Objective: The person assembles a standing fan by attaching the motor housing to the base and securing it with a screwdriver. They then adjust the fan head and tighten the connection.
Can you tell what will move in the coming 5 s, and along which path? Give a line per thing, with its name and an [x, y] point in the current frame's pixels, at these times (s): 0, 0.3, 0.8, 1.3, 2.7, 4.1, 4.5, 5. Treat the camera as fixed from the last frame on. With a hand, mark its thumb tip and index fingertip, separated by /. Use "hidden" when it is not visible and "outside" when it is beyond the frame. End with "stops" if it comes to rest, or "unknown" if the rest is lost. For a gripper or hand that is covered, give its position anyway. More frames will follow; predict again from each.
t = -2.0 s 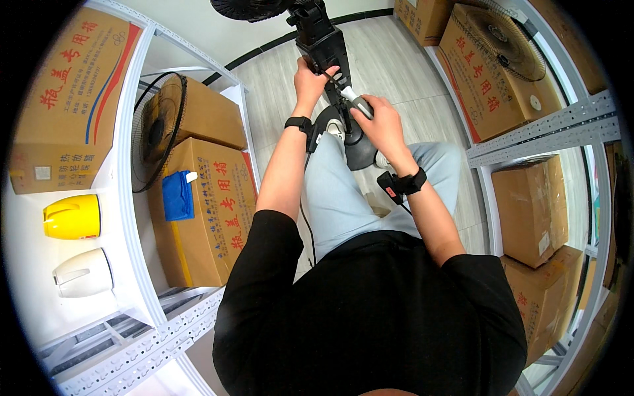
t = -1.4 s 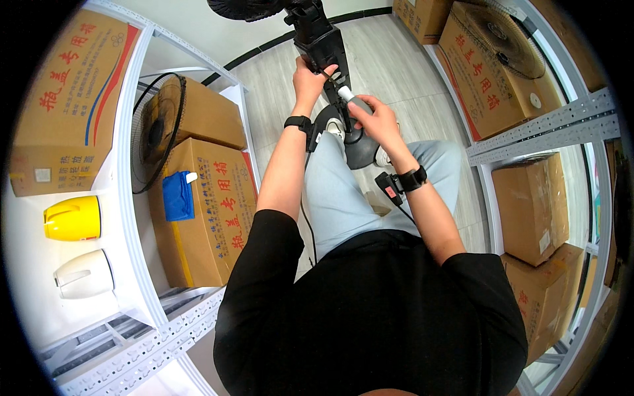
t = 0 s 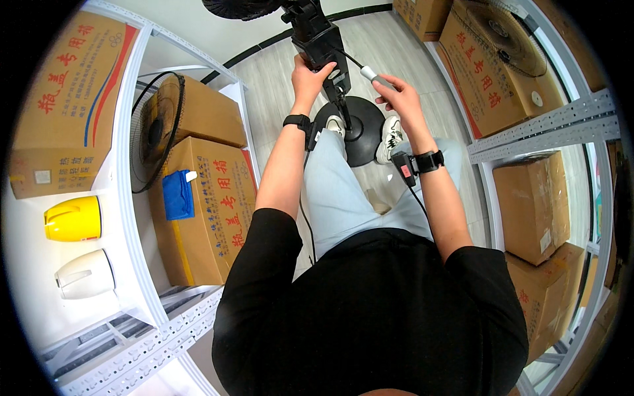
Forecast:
screwdriver with gray and white handle: [369, 73] [370, 73] [369, 72] [383, 89] [350, 110] [348, 108] [349, 108] [371, 111]
left hand: [335, 63]/[311, 58] [333, 64]/[312, 58] [331, 90]/[313, 75] [334, 90]/[322, 79] [331, 94]/[339, 89] stops
right hand: [374, 86]/[377, 78] [373, 88]/[385, 73] [374, 84]/[380, 75] [393, 98]/[394, 95] [355, 125]/[360, 113] [355, 122]/[358, 108] [353, 122]/[358, 108] [373, 124]/[378, 111]

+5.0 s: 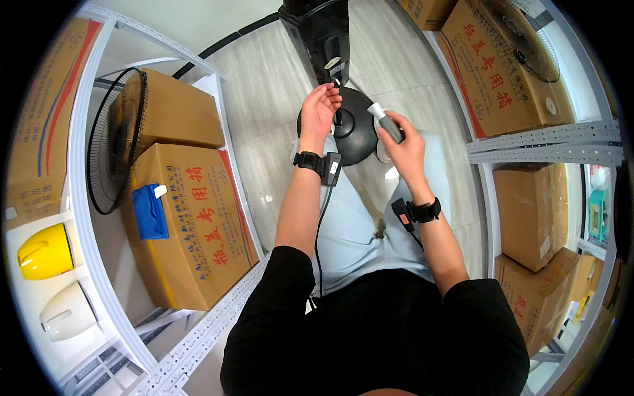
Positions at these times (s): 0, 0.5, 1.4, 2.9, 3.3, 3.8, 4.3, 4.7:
screwdriver with gray and white handle: [377, 112] [375, 91] [374, 91] [348, 125] stops
right hand: [380, 130]/[387, 113] [380, 110]/[386, 94] [390, 95]/[383, 98] [350, 138]/[354, 130] [350, 140]/[358, 126] stops

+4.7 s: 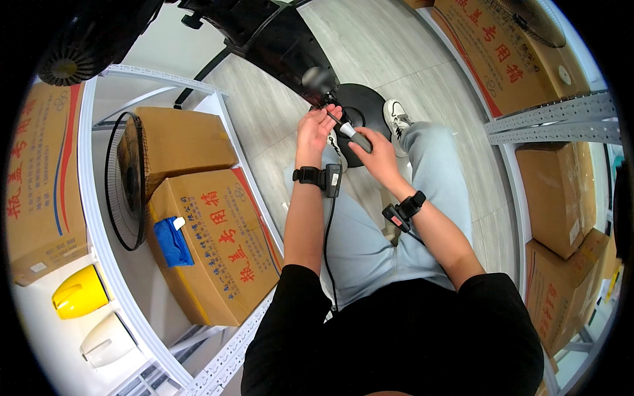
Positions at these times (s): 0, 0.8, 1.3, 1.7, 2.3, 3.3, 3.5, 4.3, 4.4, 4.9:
left hand: [323, 110]/[326, 107] [323, 110]/[318, 103] [325, 110]/[303, 95] [325, 109]/[303, 96] stops

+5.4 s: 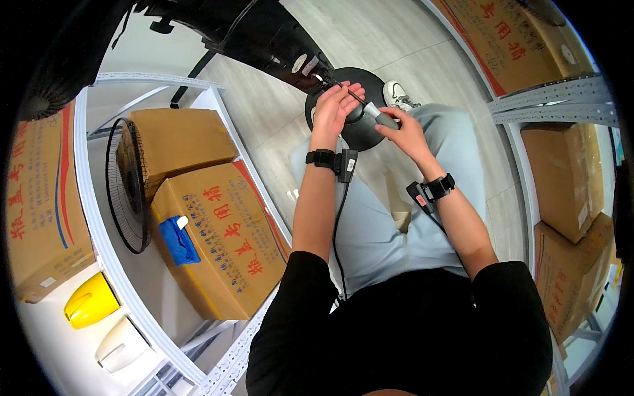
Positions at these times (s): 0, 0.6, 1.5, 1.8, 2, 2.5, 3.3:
screwdriver with gray and white handle: [371, 110] [363, 95] [361, 95] [363, 95] [376, 97] [397, 73] [417, 100]
left hand: [343, 87]/[347, 84] [337, 77]/[340, 73] [335, 76]/[340, 73] [338, 80]/[341, 75] [333, 93]/[332, 89] [259, 46]/[217, 25] [273, 19]/[237, 12]
right hand: [376, 128]/[380, 111] [372, 111]/[374, 93] [369, 104]/[368, 95] [373, 103]/[372, 97] [386, 104]/[383, 99] [394, 88]/[390, 84] [399, 117]/[404, 110]

